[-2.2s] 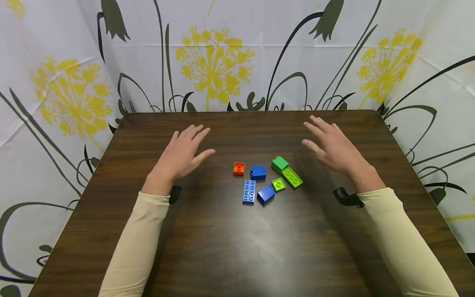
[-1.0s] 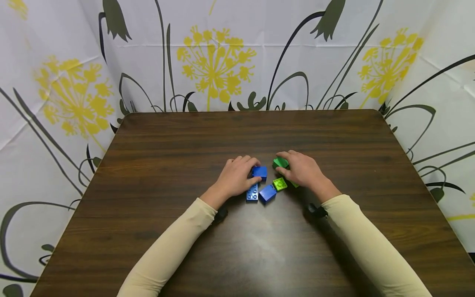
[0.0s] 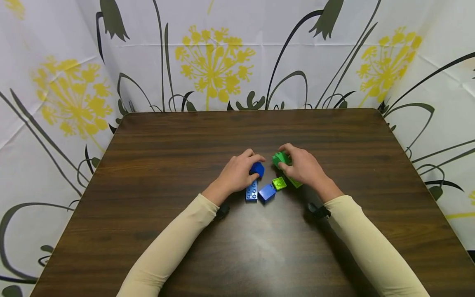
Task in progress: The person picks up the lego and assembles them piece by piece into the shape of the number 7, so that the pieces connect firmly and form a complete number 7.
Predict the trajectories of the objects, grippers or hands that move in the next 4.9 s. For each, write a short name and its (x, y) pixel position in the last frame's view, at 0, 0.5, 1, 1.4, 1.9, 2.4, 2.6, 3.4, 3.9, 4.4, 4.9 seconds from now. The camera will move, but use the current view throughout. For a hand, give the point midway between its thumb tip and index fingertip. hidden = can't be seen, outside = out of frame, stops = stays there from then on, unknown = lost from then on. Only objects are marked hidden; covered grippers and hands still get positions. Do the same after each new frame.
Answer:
green square brick: (280, 159) (278, 155) (266, 160) (261, 163) stops
right hand: (269, 158) (267, 154) (256, 159) (250, 162) (250, 161) (250, 162) (250, 162) (252, 162) (261, 177) (259, 190) (259, 186)

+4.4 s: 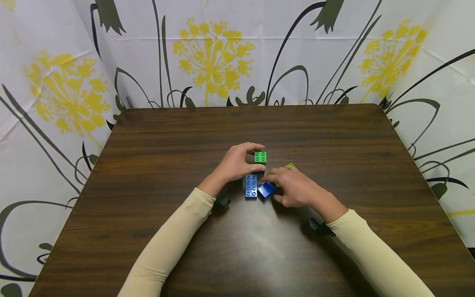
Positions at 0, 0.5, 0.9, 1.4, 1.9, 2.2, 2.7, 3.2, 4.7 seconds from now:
blue square brick: (266, 190) (268, 185) (273, 168) (274, 154) (271, 149) (266, 149) (263, 151) stops
right hand: (258, 188) (259, 184) (264, 168) (265, 153) (260, 147) (254, 147) (251, 148) stops

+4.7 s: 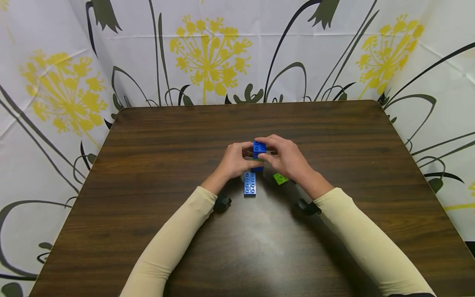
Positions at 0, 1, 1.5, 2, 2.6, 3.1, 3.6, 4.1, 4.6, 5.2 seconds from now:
long lime green plate: hidden (291, 170) (293, 170) (296, 167) (293, 153) (281, 142) (275, 135) (268, 135) (256, 140) (255, 144)
right hand: (248, 148) (283, 164) (286, 173) (289, 167) (280, 152) (274, 139) (270, 135) (265, 137) (254, 144) (252, 147)

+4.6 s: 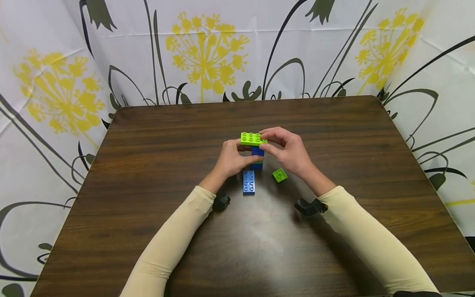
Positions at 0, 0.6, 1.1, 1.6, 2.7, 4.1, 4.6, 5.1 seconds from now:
small lime green square plate: (280, 175) (280, 175) (280, 175) (280, 175) (280, 175) (279, 177) (256, 181) (241, 186)
left hand: (251, 151) (250, 152) (249, 152) (249, 151) (250, 152) (224, 162) (231, 182) (232, 185)
right hand: (252, 143) (249, 146) (249, 146) (249, 146) (250, 147) (266, 180) (245, 181) (233, 187)

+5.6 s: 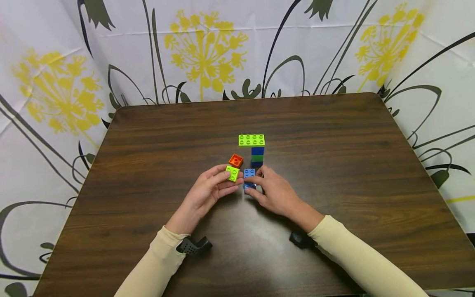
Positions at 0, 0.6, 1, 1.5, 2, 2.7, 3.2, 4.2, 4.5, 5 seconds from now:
small lime green square plate: (232, 173) (226, 147) (228, 142) (227, 144) (230, 145) stops
long light blue brick: (249, 179) (261, 181) (244, 161) (239, 137) stops
left hand: (224, 169) (215, 141) (215, 136) (216, 133) (220, 131) (223, 130) stops
right hand: (236, 185) (252, 185) (239, 163) (234, 138) (234, 137) (234, 138) (235, 133) (239, 132) stops

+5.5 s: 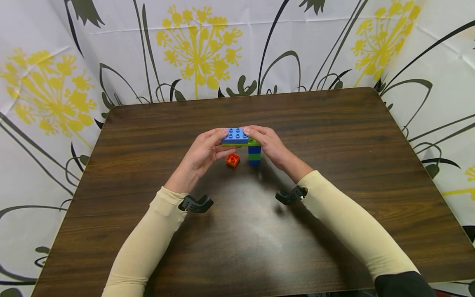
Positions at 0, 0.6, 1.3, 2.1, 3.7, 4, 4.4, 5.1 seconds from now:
orange square brick: (233, 161) (233, 161) (233, 161) (233, 161) (233, 161) (233, 161) (235, 159) (242, 181)
right hand: (234, 130) (235, 131) (233, 130) (233, 131) (242, 140) (219, 184) (220, 177) (232, 182)

